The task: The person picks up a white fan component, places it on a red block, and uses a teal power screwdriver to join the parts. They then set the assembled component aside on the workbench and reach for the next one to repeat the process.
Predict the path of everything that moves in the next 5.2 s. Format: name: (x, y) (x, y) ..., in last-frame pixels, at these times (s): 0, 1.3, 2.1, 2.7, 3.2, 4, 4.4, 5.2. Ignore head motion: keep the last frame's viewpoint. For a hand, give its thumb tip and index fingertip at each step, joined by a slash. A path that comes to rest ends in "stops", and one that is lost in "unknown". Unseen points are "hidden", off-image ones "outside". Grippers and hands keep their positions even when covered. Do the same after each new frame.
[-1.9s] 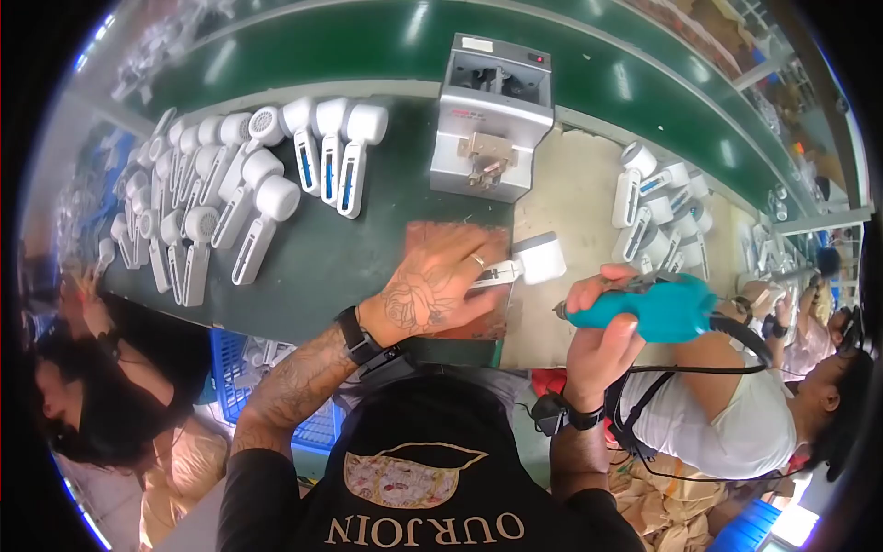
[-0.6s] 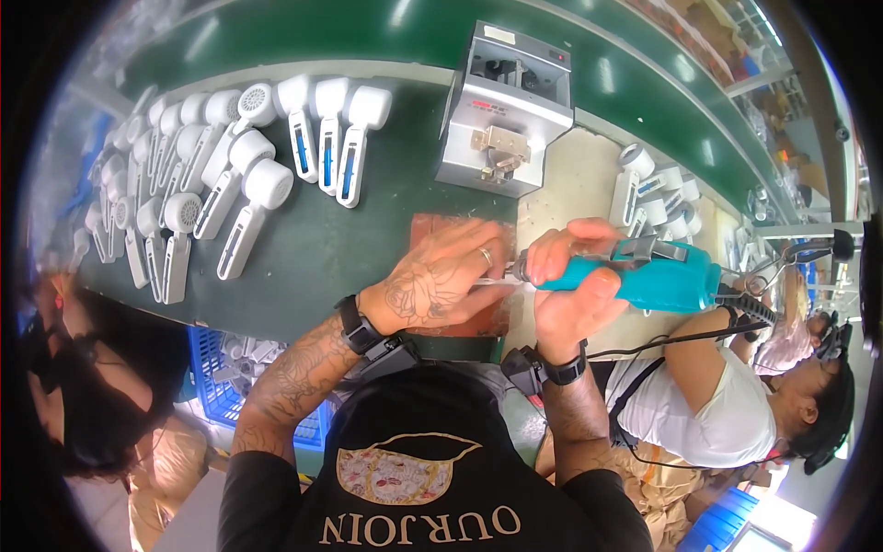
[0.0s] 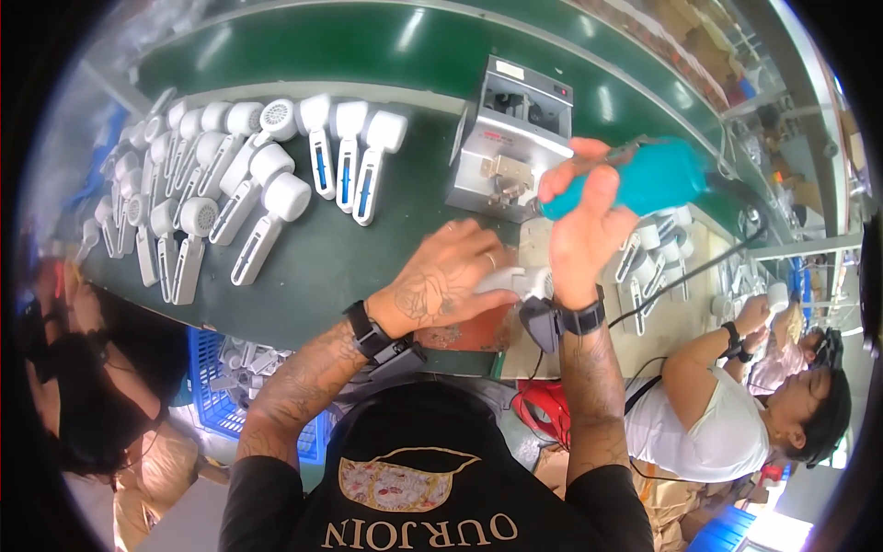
teal power screwdriver: (628, 184) (606, 225) (581, 150) (620, 262) (605, 250) (628, 353) (637, 369) (659, 338)
white handheld fan: (510, 282) (509, 272) (503, 270) (508, 271) (499, 264) (141, 169) hidden hidden
white handheld fan: (617, 210) (617, 210) (617, 210) (617, 210) (617, 210) (617, 210) (617, 210) (597, 259)
left hand: (501, 289)/(507, 261) (502, 283)/(508, 252) (490, 278)/(508, 257) (495, 280)/(506, 258) (490, 277)/(501, 249) (149, 172)/(135, 168) (229, 121)/(215, 100) (584, 274)/(577, 249)
right hand: (610, 166)/(572, 148) (576, 216)/(554, 217) (552, 141)/(536, 143) (595, 260)/(570, 236) (568, 248)/(551, 237) (620, 367)/(598, 319) (612, 380)/(598, 334) (644, 343)/(640, 300)

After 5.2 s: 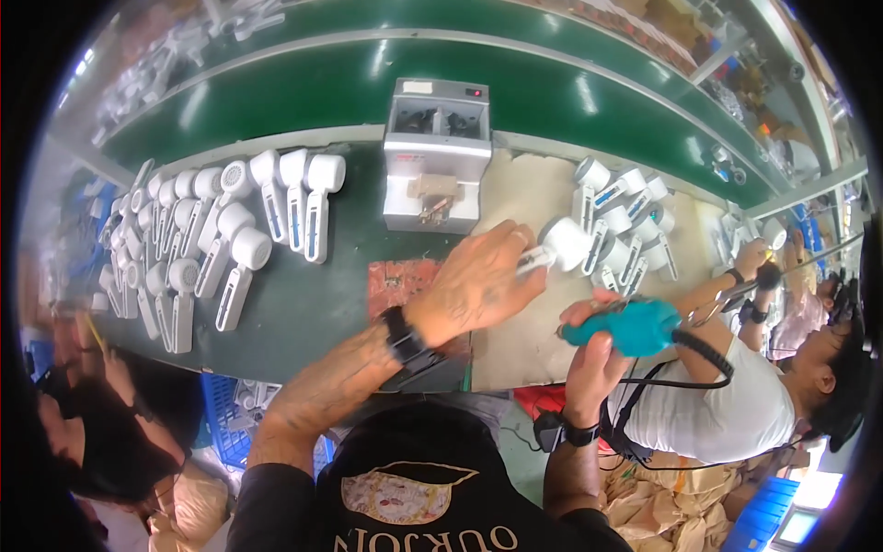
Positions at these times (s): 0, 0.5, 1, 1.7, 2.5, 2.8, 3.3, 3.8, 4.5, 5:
teal power screwdriver: (625, 328) (567, 279) (542, 271) (538, 260) (474, 151) (542, 233) (534, 233) (534, 184) (557, 251) (540, 264)
white handheld fan: (538, 255) (447, 297) (445, 302) (445, 301) (441, 293) (446, 294) (446, 294) (449, 289) stops
left hand: (537, 273)/(526, 248) (455, 314)/(455, 285) (457, 316)/(446, 295) (454, 312)/(457, 282) (454, 310)/(456, 273) (455, 313)/(454, 273) (457, 313)/(455, 272) (458, 307)/(456, 273) (449, 295)/(456, 270) (447, 300)/(456, 271)
right hand: (603, 337)/(601, 290) (564, 292)/(522, 240) (521, 281)/(496, 235) (507, 270)/(488, 225) (444, 156)/(439, 159) (501, 232)/(491, 214) (492, 235)/(485, 235) (492, 175)/(476, 176) (519, 246)/(501, 225) (497, 272)/(493, 260)

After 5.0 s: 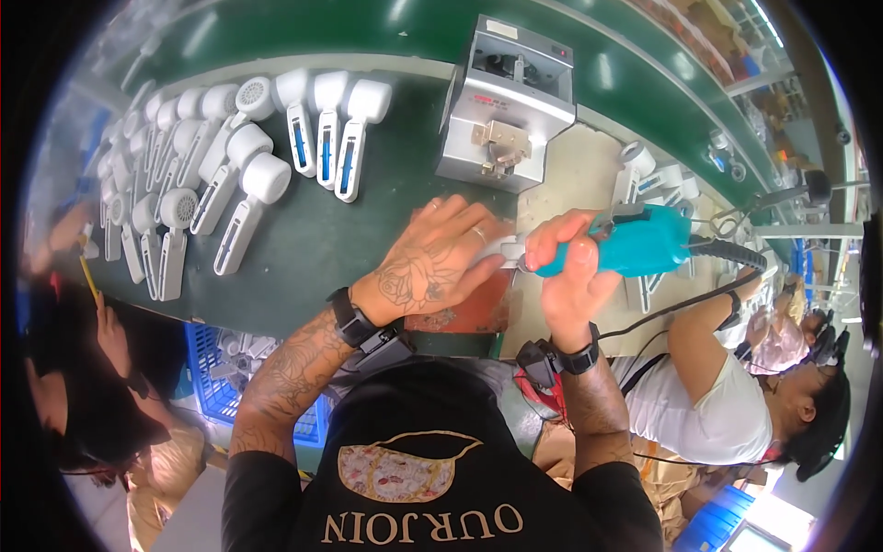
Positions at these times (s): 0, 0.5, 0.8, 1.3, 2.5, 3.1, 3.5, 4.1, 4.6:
teal power screwdriver: (621, 244) (648, 264) (667, 322) (627, 335) (648, 281) (586, 98) (615, 164) (610, 200) (620, 144)
white handheld fan: (505, 250) (522, 277) (297, 171) (138, 183) stops
white handheld fan: (626, 179) (626, 179) (626, 179) (626, 179) (514, 264) (492, 250) stops
left hand: (492, 260)/(506, 231) (494, 297)/(509, 263) (289, 212)/(269, 181) (343, 136)/(330, 99) (508, 276)/(513, 247) (498, 272)/(503, 231) stops
right hand: (584, 246)/(564, 228) (650, 260)/(614, 240) (695, 330)/(651, 289) (610, 353)/(581, 305) (627, 275)/(610, 249) (551, 81)/(531, 83) (574, 146)/(550, 142) (573, 191)/(552, 191) (582, 120)/(553, 119)

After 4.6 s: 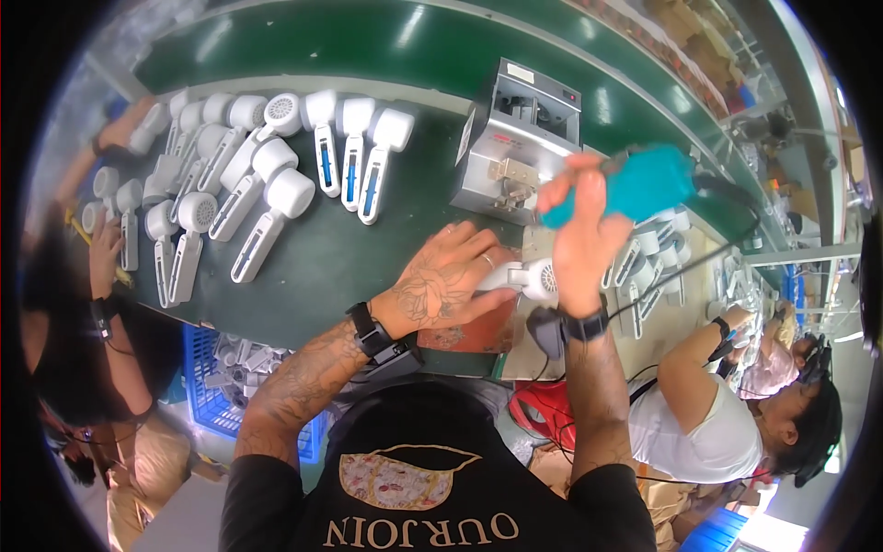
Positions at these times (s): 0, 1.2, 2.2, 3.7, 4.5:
teal power screwdriver: (624, 190) (618, 277) (658, 358) (672, 348) (591, 152)
white handheld fan: (510, 277) (513, 278) (139, 173) (145, 152) (145, 152)
white handheld fan: hidden (621, 233) (621, 233) (531, 284) (508, 279)
left hand: (505, 295)/(512, 259) (502, 291)/(514, 262) (139, 181)/(134, 172) (516, 289)/(516, 271) (504, 295)/(520, 261)
right hand: (593, 169)/(567, 166) (585, 272)/(567, 261) (665, 362)/(631, 329) (682, 356)/(638, 300) (561, 144)/(543, 146)

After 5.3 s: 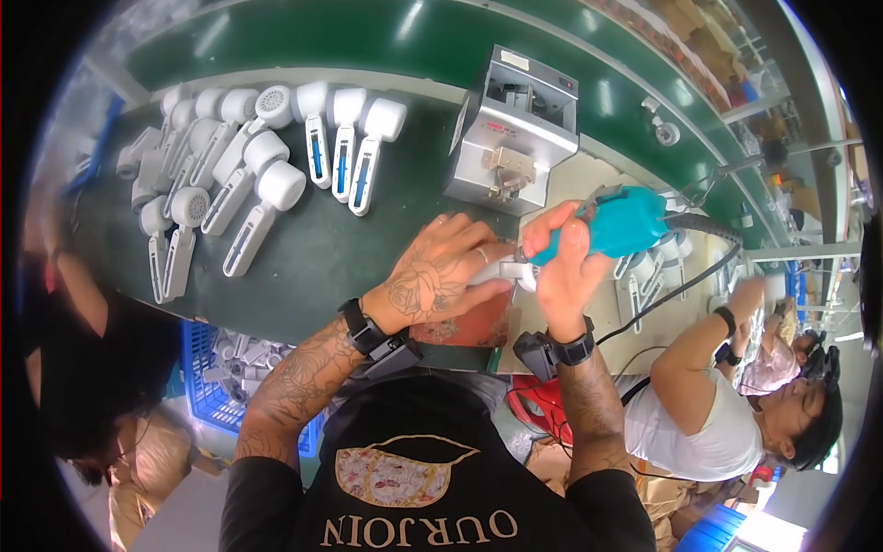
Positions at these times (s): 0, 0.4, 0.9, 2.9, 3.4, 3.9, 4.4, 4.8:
teal power screwdriver: (604, 228) (622, 198) (579, 149) (646, 374) (647, 385) (647, 324) (654, 296) (614, 149)
white handheld fan: (499, 272) (503, 271) (498, 272) (107, 165) hidden hidden hidden hidden
white handheld fan: hidden hidden hidden (621, 267) (624, 241) (596, 262) (518, 276) (507, 268)
left hand: (502, 289)/(507, 254) (501, 286)/(510, 252) (489, 277)/(507, 251) (128, 178)/(126, 155) (619, 256)/(608, 225) (583, 277)/(577, 257) (508, 290)/(518, 263) (498, 282)/(512, 253)
right hand: (575, 224)/(552, 222) (592, 180)/(563, 176) (554, 146)/(535, 144) (645, 383)/(613, 335) (629, 401)/(612, 349) (631, 331)/(621, 295) (659, 301)/(611, 245) (590, 129)/(561, 125)

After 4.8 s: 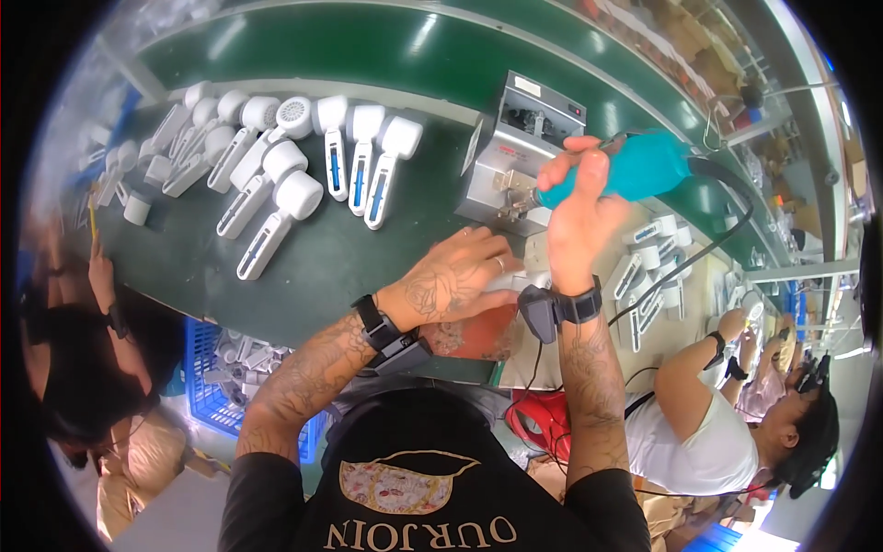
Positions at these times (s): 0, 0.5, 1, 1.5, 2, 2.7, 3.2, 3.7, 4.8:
teal power screwdriver: (618, 171) (636, 224) (622, 251) (611, 226) (595, 166) (615, 277) (615, 276) (652, 371) (652, 368)
white handheld fan: (513, 282) (517, 281) (517, 283) (512, 280) (508, 281) (511, 284) (510, 282) (177, 219) (221, 202)
left hand: (505, 295)/(518, 267) (510, 296)/(518, 265) (511, 299)/(516, 268) (508, 294)/(513, 265) (501, 290)/(520, 265) (505, 289)/(511, 269) (496, 297)/(511, 273) (199, 234)/(181, 224) (567, 289)/(562, 267)
right hand: (597, 152)/(569, 148) (594, 199)/(571, 195) (593, 237)/(571, 231) (583, 214)/(564, 213) (567, 157)/(552, 158) (590, 272)/(570, 258) (597, 276)/(571, 263) (655, 372)/(619, 335) (642, 379)/(620, 334)

